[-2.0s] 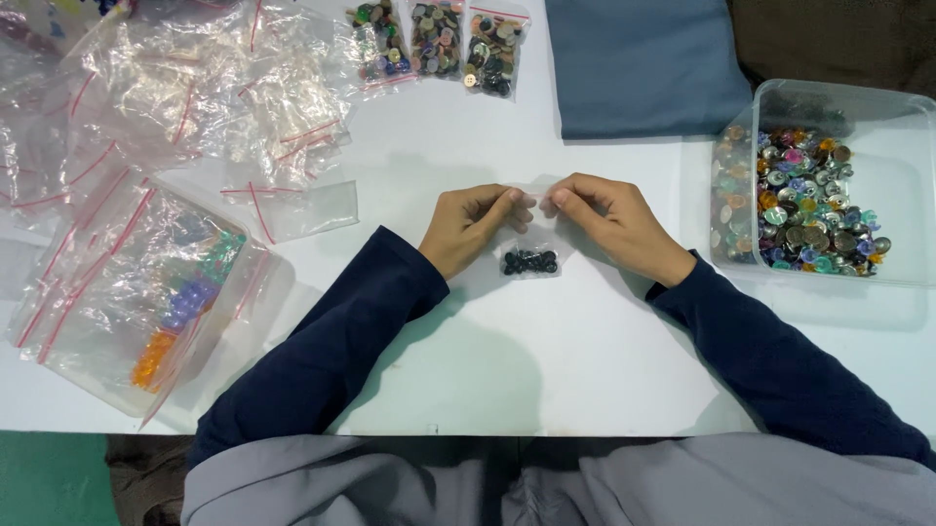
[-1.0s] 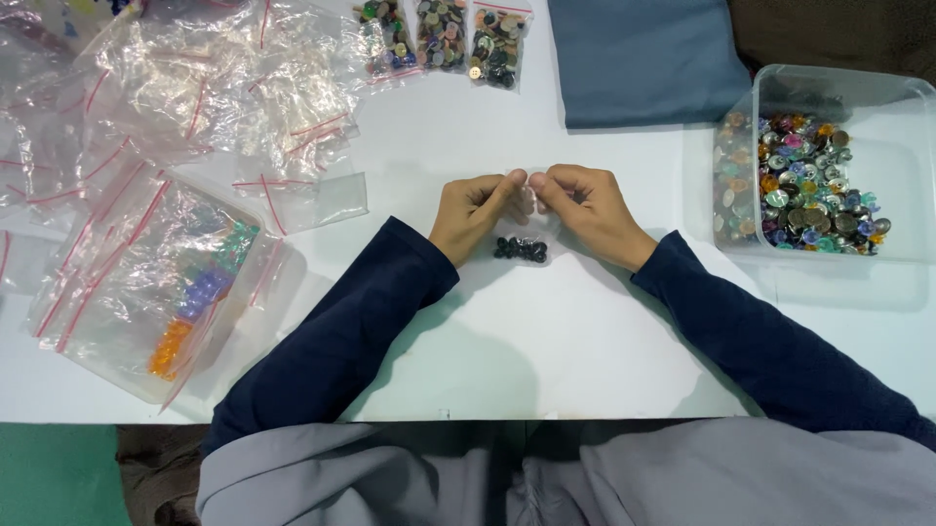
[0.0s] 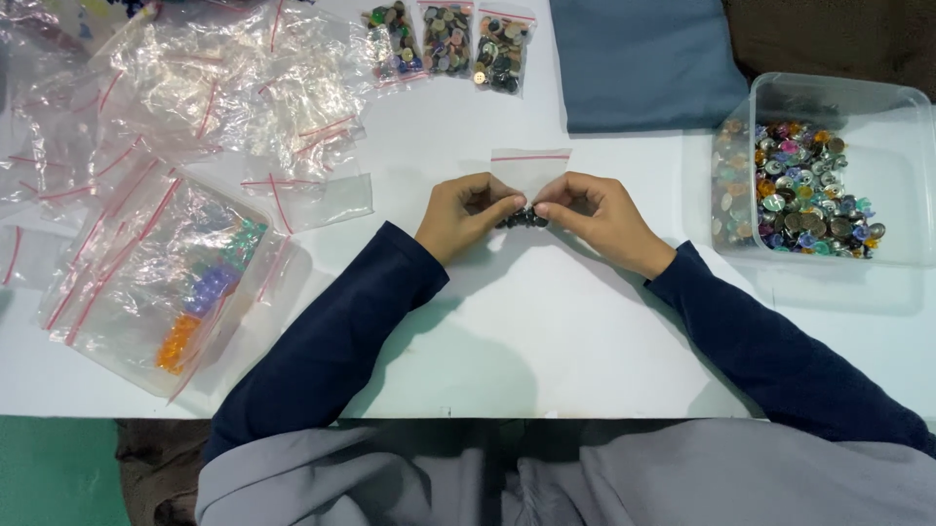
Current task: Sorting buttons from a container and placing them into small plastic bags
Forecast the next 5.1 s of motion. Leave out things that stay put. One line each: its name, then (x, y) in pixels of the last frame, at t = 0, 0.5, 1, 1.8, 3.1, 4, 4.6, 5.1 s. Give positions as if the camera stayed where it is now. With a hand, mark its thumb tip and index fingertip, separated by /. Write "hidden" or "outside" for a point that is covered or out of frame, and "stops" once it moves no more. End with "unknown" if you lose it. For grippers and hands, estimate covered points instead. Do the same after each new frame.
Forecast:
small zip bag of black buttons: (529, 191) (510, 197) (278, 228) (192, 291) (210, 279) (210, 279) (210, 279) hidden
left hand: (526, 201)/(518, 199) (498, 218)/(491, 201) (280, 290)/(213, 289) (200, 332)/(183, 323) (260, 339)/(229, 326) (535, 242)/(540, 223) (769, 258)/(800, 160) (764, 250)/(775, 171)
right hand: (536, 211)/(535, 207) (517, 216)/(512, 206) (298, 233)/(297, 218) (210, 284)/(180, 259) (228, 283)/(213, 273) (567, 258)/(568, 231) (824, 249)/(846, 158) (787, 245)/(810, 178)

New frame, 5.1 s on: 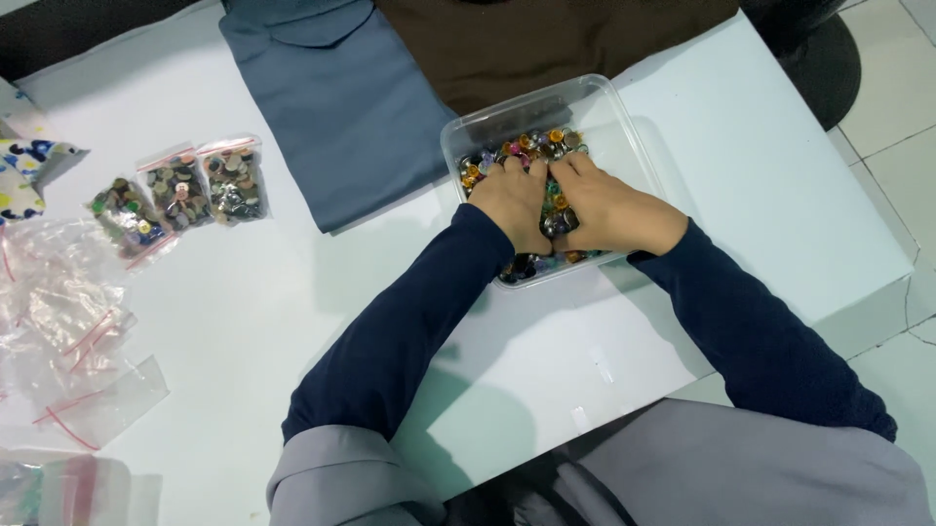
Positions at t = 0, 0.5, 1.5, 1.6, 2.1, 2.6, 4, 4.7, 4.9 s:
purple button: hidden hidden hidden hidden hidden hidden (569, 155) (423, 301) (398, 297)
left hand: (550, 254)/(531, 176) (537, 189)/(542, 135) (551, 166)/(567, 132) (545, 171)/(567, 137) (548, 176)/(553, 151) (542, 172)/(546, 142) (550, 207)/(544, 191) (353, 280)/(335, 243) (364, 282)/(358, 269)
right hand: (550, 253)/(551, 178) (572, 196)/(567, 151) (576, 164)/(564, 131) (582, 161)/(564, 138) (572, 176)/(561, 163) (576, 166)/(552, 153) (575, 155)/(557, 147) (423, 314)/(404, 299) (389, 312)/(377, 301)

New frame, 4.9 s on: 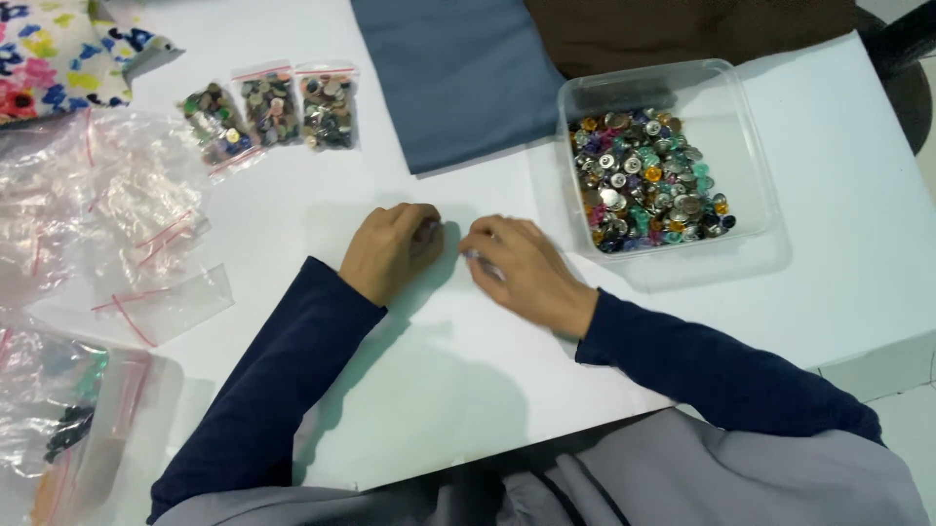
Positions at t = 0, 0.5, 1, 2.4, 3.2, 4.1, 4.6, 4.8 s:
purple button: (434, 229) (440, 229) (441, 229) (429, 234) hidden (366, 241) stops
purple button: (468, 253) (481, 218) (480, 218) (467, 222) hidden (407, 237) stops
left hand: (436, 232)/(435, 218) (442, 240)/(443, 221) (446, 242)/(445, 221) (593, 167)/(594, 172) (585, 145)/(603, 127) (373, 251)/(360, 237) stops
right hand: (469, 262)/(460, 249) (478, 225)/(468, 210) (477, 226)/(469, 209) (656, 197)/(639, 166) (662, 155)/(645, 142) (404, 242)/(399, 231) stops

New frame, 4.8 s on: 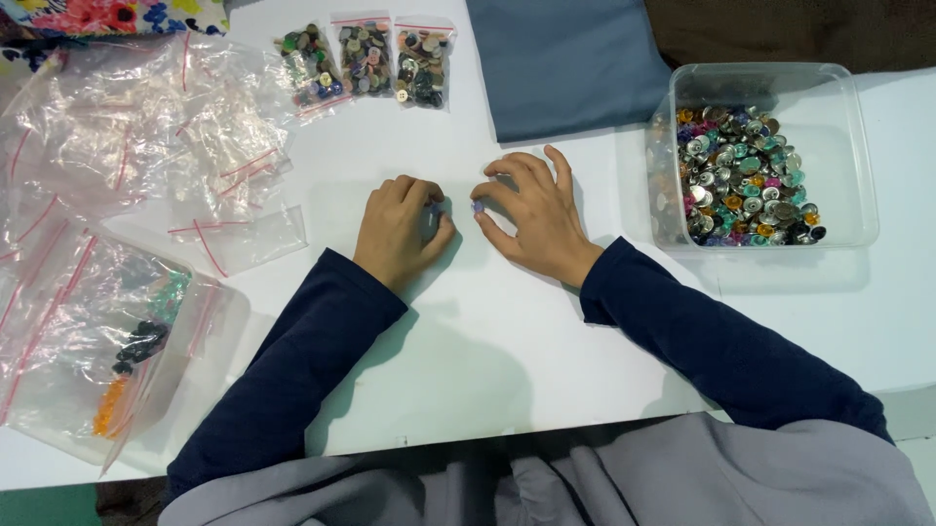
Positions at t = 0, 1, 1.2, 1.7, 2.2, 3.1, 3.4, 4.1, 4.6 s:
left hand: (443, 215)/(438, 199) (443, 215)/(438, 201) (445, 216)/(439, 203) (444, 216)/(439, 202) (444, 215)/(438, 198) (668, 185)/(685, 142) (689, 152)/(693, 122) (679, 134)/(691, 111) (689, 116)/(687, 126)
right hand: (477, 213)/(477, 198) (521, 207)/(516, 194) (520, 207)/(515, 195) (523, 208)/(516, 190) (562, 204)/(553, 179) (793, 159)/(797, 94) (789, 146)/(776, 108) (764, 126)/(740, 111) (749, 128)/(738, 114)

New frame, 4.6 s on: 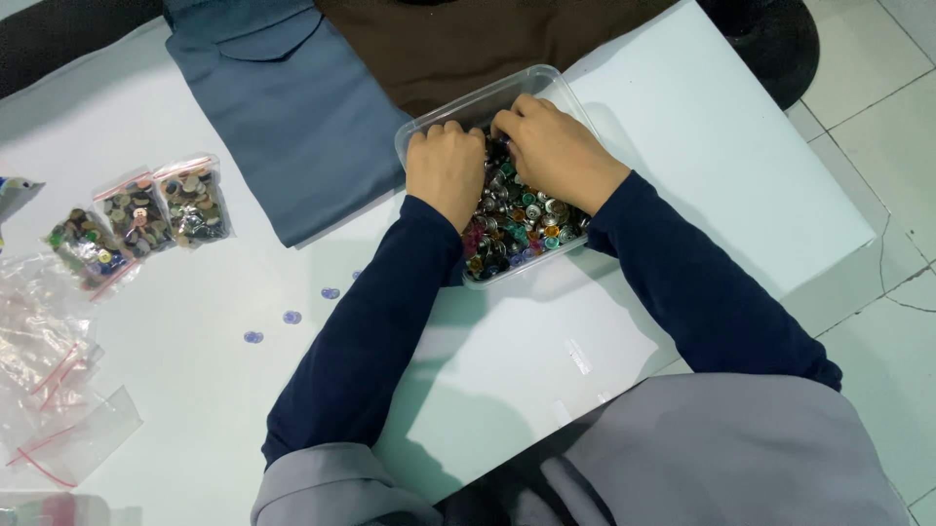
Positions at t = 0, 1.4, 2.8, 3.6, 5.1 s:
purple button: hidden hidden (479, 127) (429, 196) (345, 288)
purple button: hidden (508, 131) hidden hidden (364, 291)
left hand: (465, 148)/(470, 155) (463, 147)/(476, 130) (479, 136)/(490, 119) (430, 206)/(434, 192) (347, 314)/(349, 293)
right hand: (513, 143)/(499, 134) (514, 134)/(509, 128) (505, 140)/(506, 142) (502, 149)/(502, 139) (375, 288)/(349, 284)

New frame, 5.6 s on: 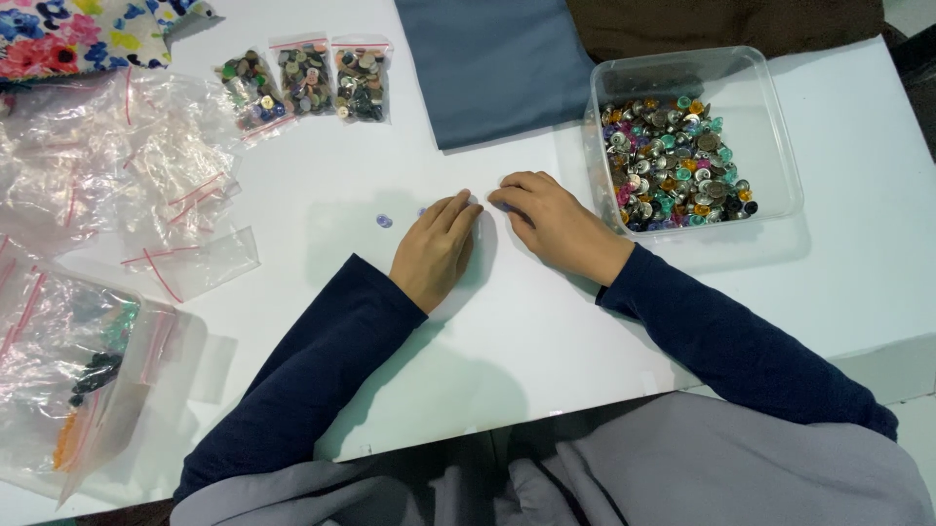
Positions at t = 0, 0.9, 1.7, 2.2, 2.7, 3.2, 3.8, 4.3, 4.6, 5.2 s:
purple button: (505, 206) hidden hidden (525, 206) hidden hidden hidden hidden hidden hidden
purple button: hidden hidden hidden (471, 174) (382, 225) (386, 236) stops
left hand: (465, 227)/(476, 207) (611, 132)/(617, 148) (600, 117)/(622, 120) (475, 181)/(472, 167) (389, 236)/(378, 232) (400, 249)/(393, 206) (392, 240)/(400, 222) (395, 240)/(400, 222) (392, 229)/(385, 201) (648, 154)/(662, 125)
right hand: (510, 213)/(492, 199) (662, 133)/(640, 118) (651, 143)/(655, 139) (600, 152)/(596, 116) (431, 236)/(437, 221) (426, 237)/(418, 222) (431, 231)/(426, 222) (433, 232)/(424, 223) (453, 193)/(443, 179) (697, 155)/(686, 100)

